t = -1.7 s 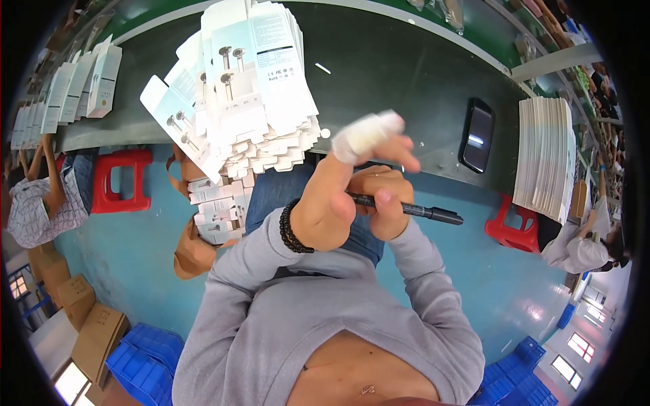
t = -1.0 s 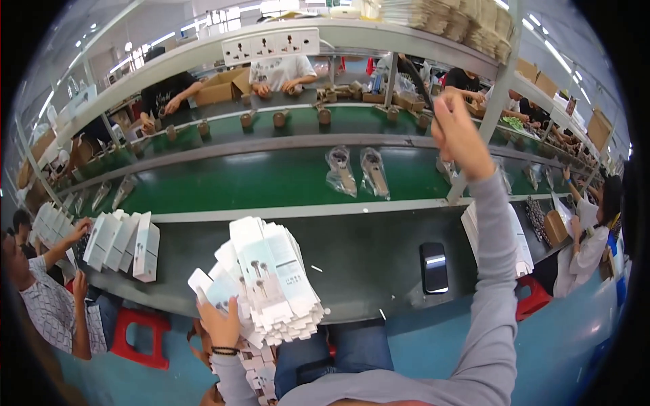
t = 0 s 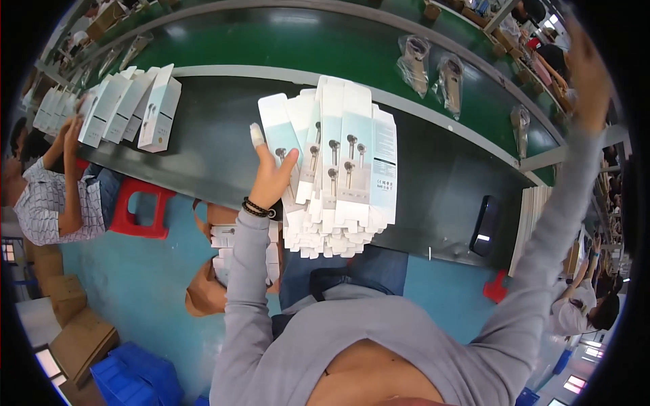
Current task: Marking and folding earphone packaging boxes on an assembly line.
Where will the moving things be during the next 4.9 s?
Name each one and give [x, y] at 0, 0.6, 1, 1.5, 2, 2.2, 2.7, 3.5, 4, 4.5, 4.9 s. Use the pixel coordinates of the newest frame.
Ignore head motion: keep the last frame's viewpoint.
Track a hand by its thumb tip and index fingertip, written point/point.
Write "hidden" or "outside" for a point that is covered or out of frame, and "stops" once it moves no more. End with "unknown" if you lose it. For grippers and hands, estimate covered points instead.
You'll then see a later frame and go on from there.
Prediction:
stack of flat earphone boxes: [335, 167] [337, 177] [314, 236] [329, 232] [411, 129] [411, 129] [435, 154] [419, 159] [399, 138] [439, 174] [463, 197]
left hand: [303, 156]/[267, 127] [302, 150]/[277, 139] [292, 243]/[273, 226] [324, 254]/[296, 223] [393, 193]/[385, 139] [401, 181]/[391, 130] [418, 186]/[407, 125] [400, 203]/[387, 155] [379, 189]/[369, 163] [431, 185]/[410, 150] [454, 195]/[437, 151]
right hand: [543, 62]/[537, 40] [356, 151]/[372, 141] [331, 217]/[347, 183] [362, 231]/[386, 181] [446, 197]/[473, 136] [431, 189]/[465, 132] [501, 204]/[497, 135] [464, 213]/[487, 155] [434, 208]/[453, 161] [464, 202]/[471, 180] [453, 237]/[480, 201]

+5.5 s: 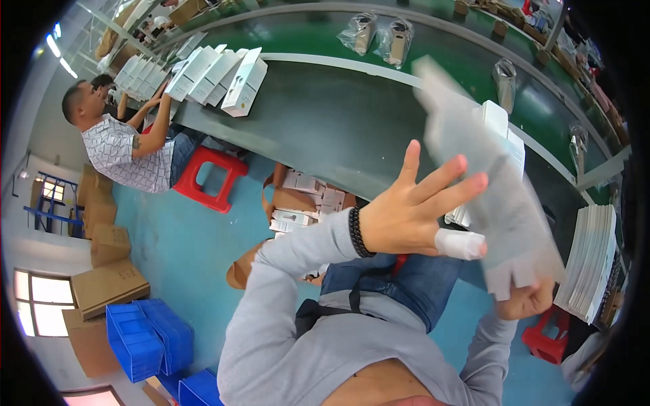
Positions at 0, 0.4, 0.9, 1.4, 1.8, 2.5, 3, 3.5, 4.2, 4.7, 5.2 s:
white and teal earphone box: [487, 183] [406, 212] [419, 215] [410, 203] [432, 196] [405, 215] [418, 217] [431, 225] [414, 219] [380, 211] [277, 96]
left hand: [457, 241]/[485, 245] [406, 240]/[429, 189] [426, 217]/[390, 163] [395, 272]/[421, 194] [421, 251]/[396, 176] [401, 253]/[358, 163] [409, 236]/[413, 191] [417, 232]/[424, 194] [420, 271]/[413, 190] [393, 267]/[362, 146] [261, 117]/[230, 103]
right hand: [521, 271]/[519, 251] [479, 227]/[477, 213] [425, 233]/[433, 216] [434, 231]/[444, 194] [424, 250]/[460, 188] [395, 258]/[438, 198] [402, 257]/[432, 198] [443, 238]/[445, 209] [406, 220]/[419, 209] [366, 253]/[394, 190] [480, 220]/[505, 192]

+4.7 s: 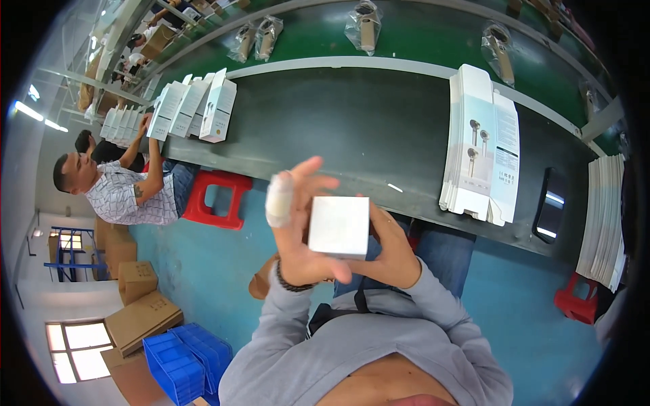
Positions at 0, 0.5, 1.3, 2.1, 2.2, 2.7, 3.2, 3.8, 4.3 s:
white and teal earphone box: [339, 227] [242, 117] [220, 112] stops
white and teal earphone box: [485, 147] [485, 147] [502, 148] [379, 211] [367, 221] [393, 210] [414, 211] [405, 224] [400, 236]
left hand: [355, 287]/[299, 170] [232, 142]/[200, 137] [238, 131]/[201, 136] [398, 244]/[416, 221] [388, 250]/[406, 222] [388, 218]/[376, 192] [391, 272]/[367, 178] [407, 236]/[395, 189] [414, 285]/[382, 232]
right hand: [346, 264]/[362, 195] [465, 209]/[489, 173] [509, 223]/[515, 208] [439, 235]/[439, 219] [433, 231]/[434, 220] [406, 224]/[415, 203] [403, 261]/[434, 195] [403, 246]/[422, 197] [403, 239]/[405, 226]

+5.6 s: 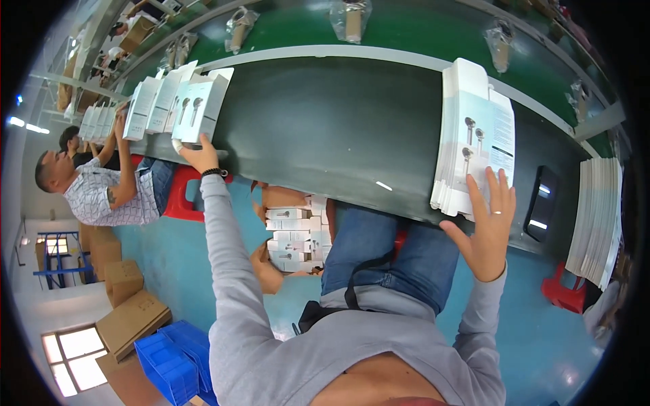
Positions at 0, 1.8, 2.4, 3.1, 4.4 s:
white and teal earphone box: [478, 140] [390, 234] [416, 244] [419, 253] [403, 242]
left hand: [202, 135]/[175, 139] [382, 308]/[405, 206] [391, 286]/[400, 218] [405, 261]/[404, 229] [334, 279]/[282, 203]
right hand: [451, 224]/[474, 182] [415, 252]/[436, 200] [390, 276]/[419, 206] [420, 253]/[421, 231] [480, 283]/[504, 219]

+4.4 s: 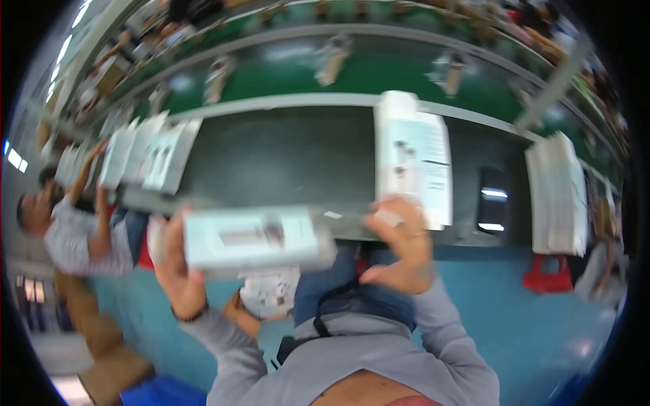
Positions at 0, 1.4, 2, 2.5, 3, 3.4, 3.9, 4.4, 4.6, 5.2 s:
white and teal earphone box: [252, 241] [187, 163] stops
white and teal earphone box: [415, 161] [328, 251] [347, 238] [351, 243] [344, 251] [353, 260] [344, 262] [268, 250] [214, 172] [200, 160]
white and teal earphone box: hidden hidden hidden hidden hidden hidden [411, 164] [411, 164] [411, 164] [427, 175]
left hand: [205, 267]/[179, 219] [344, 288]/[361, 269] [325, 251]/[322, 223] [349, 287]/[314, 223] [355, 275]/[343, 230] [353, 270]/[336, 236] [371, 298]/[331, 258] [266, 287]/[222, 222] [196, 220]/[151, 205] [267, 209]/[213, 191]
right hand: [358, 280]/[370, 216] [388, 266]/[371, 264] [364, 256]/[365, 234] [352, 295]/[366, 224] [344, 291]/[359, 230] [376, 262]/[370, 242] [346, 259]/[345, 236] [319, 293]/[312, 230] [356, 243]/[370, 186] [441, 247]/[442, 228]

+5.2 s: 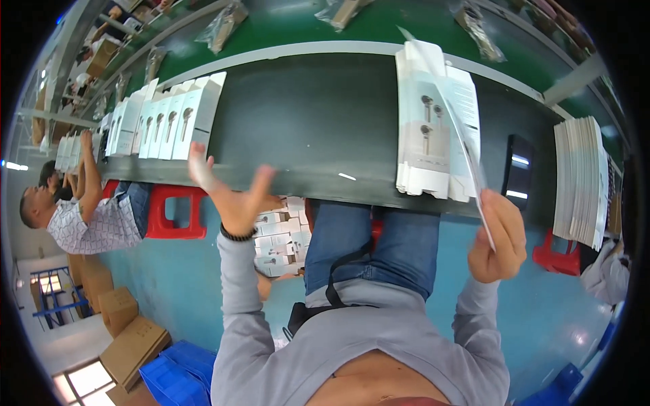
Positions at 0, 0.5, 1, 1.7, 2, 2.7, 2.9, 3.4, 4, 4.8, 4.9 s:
white and teal earphone box: [455, 132] [355, 242] [394, 221] [382, 240] [381, 239] [366, 241] [358, 242] [229, 225] [203, 113] stops
white and teal earphone box: hidden hidden hidden hidden hidden [440, 127] [440, 127] [440, 127] [448, 126] [350, 230] [383, 238]
left hand: [263, 167]/[199, 151] [333, 247]/[352, 211] [379, 296]/[366, 220] [376, 251]/[346, 190] [373, 252]/[352, 201] [395, 280]/[365, 243] [389, 279]/[352, 242] [239, 260]/[142, 212] [207, 148]/[174, 148] [344, 258]/[371, 221] [352, 246]/[344, 189]
right hand: [466, 220]/[471, 198] [419, 228]/[407, 215] [368, 263]/[391, 184] [395, 253]/[410, 210] [399, 266]/[408, 222] [364, 235]/[362, 212] [358, 234]/[360, 206] [312, 242]/[294, 201] [431, 210]/[435, 169] [411, 219]/[404, 203] [414, 231]/[405, 203]

